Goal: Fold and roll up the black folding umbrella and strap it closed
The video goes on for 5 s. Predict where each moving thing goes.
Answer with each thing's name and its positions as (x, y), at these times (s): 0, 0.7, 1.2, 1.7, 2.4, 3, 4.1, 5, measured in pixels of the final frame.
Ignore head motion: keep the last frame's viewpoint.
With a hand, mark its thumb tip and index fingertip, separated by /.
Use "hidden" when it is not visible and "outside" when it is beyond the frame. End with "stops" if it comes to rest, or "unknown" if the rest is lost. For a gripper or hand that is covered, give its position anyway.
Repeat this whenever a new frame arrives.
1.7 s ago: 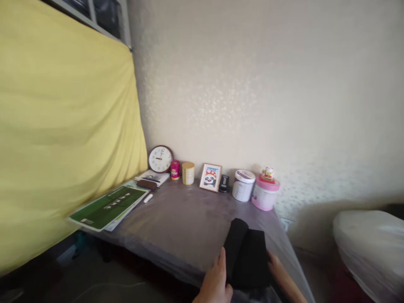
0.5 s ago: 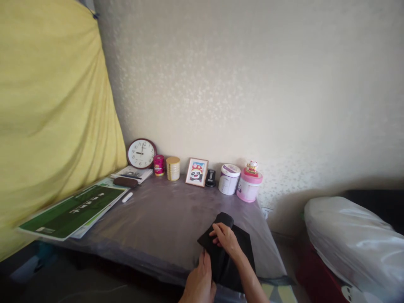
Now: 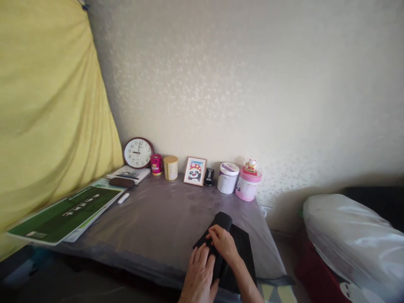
black folding umbrella: (221, 251) (222, 248) (222, 242) (223, 245) (220, 247) (217, 250) (220, 250) (219, 246)
left hand: (215, 278)/(215, 257) (207, 286)/(212, 247) (209, 285)/(212, 245) (208, 292)/(210, 245) (205, 288)/(208, 245) (205, 285)/(204, 252) (206, 281)/(206, 247) (209, 282)/(206, 246)
right hand: (211, 230)/(208, 235) (213, 227)/(209, 229) (241, 221)/(239, 220) (242, 244)/(245, 241) (216, 228)/(219, 221) (208, 231)/(206, 237) (214, 217)/(210, 219) (242, 235)/(242, 233)

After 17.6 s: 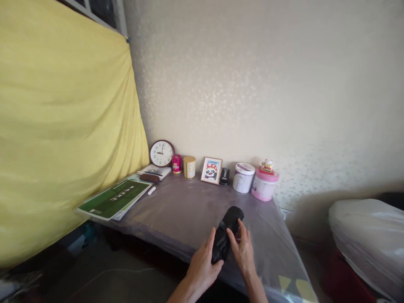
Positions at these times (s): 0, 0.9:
left hand: (219, 263)/(214, 230) (214, 265)/(222, 241)
right hand: (230, 231)/(236, 221) (223, 230)/(220, 233)

